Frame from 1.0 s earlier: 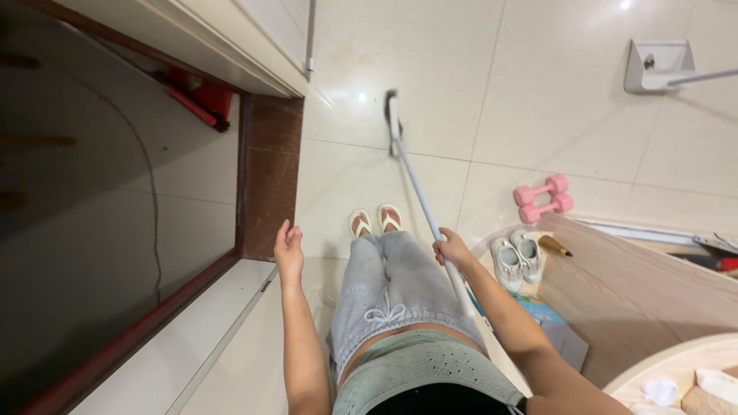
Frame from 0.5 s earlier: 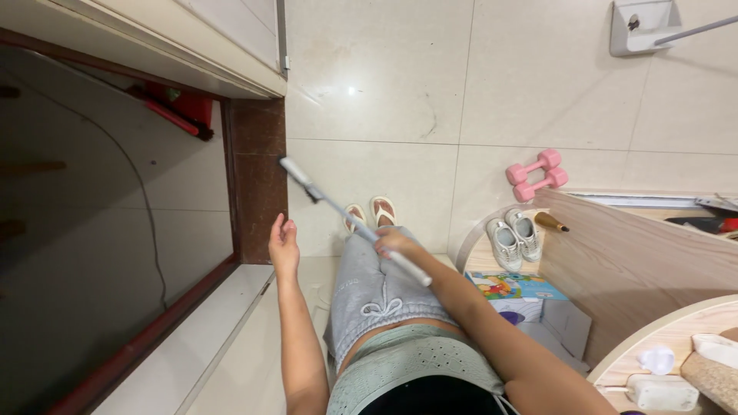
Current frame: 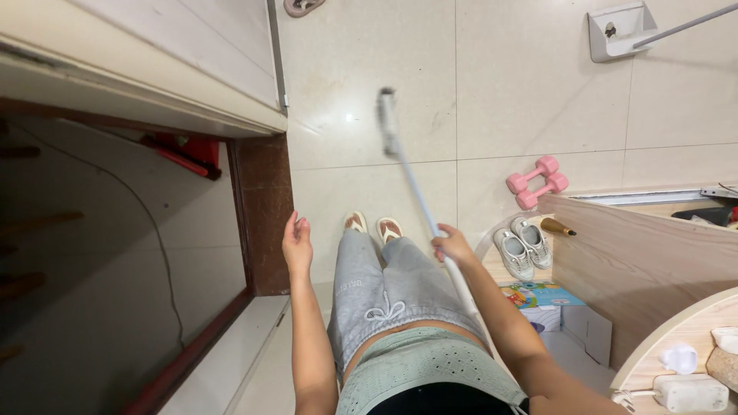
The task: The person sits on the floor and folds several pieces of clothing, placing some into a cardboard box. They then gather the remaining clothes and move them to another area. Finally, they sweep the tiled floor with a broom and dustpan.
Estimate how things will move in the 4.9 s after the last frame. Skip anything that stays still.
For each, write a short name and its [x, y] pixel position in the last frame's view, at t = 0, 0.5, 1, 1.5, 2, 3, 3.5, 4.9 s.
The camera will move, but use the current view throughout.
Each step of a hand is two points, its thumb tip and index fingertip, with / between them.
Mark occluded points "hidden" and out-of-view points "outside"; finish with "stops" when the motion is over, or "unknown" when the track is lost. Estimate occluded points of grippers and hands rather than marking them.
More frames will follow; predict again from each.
broom with pale blue handle: [420, 201] [356, 159] [314, 156] [333, 147] [360, 146] [408, 146] [449, 112] [491, 47]
small white block: hidden hidden hidden hidden hidden [465, 63] [465, 63] [451, 79]
left hand: [305, 224]/[296, 213] [261, 167]/[254, 155] [262, 130]/[259, 119] [261, 126]/[259, 114] [261, 131]/[258, 121] [342, 109]/[342, 99] [418, 76]/[415, 66] [444, 83]/[447, 78]
right hand: [432, 242]/[434, 226] [360, 182]/[358, 182] [324, 183]/[331, 178] [333, 184]/[340, 175] [358, 190]/[369, 179] [398, 200]/[403, 186] [456, 159]/[453, 149] [457, 88]/[464, 88]

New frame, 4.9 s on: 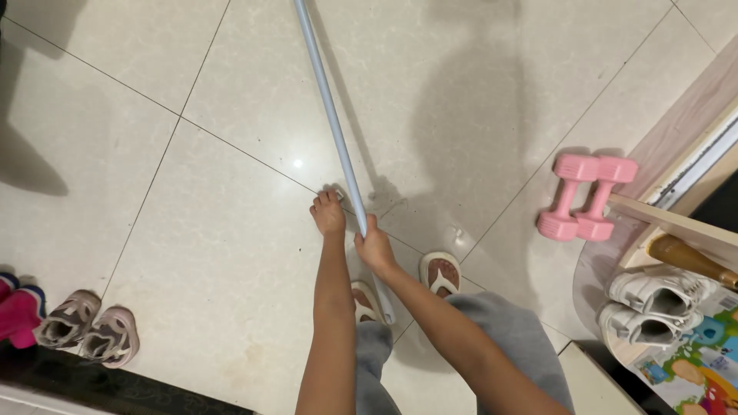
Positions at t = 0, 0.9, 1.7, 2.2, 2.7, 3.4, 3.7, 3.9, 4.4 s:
broom with pale blue handle: [334, 127] outside outside outside outside outside outside outside outside
small white block: [338, 196] outside outside hidden hidden hidden hidden hidden hidden
left hand: [336, 200]/[331, 189] outside outside outside outside outside outside outside outside
right hand: [359, 233]/[366, 217] outside outside outside outside outside unknown

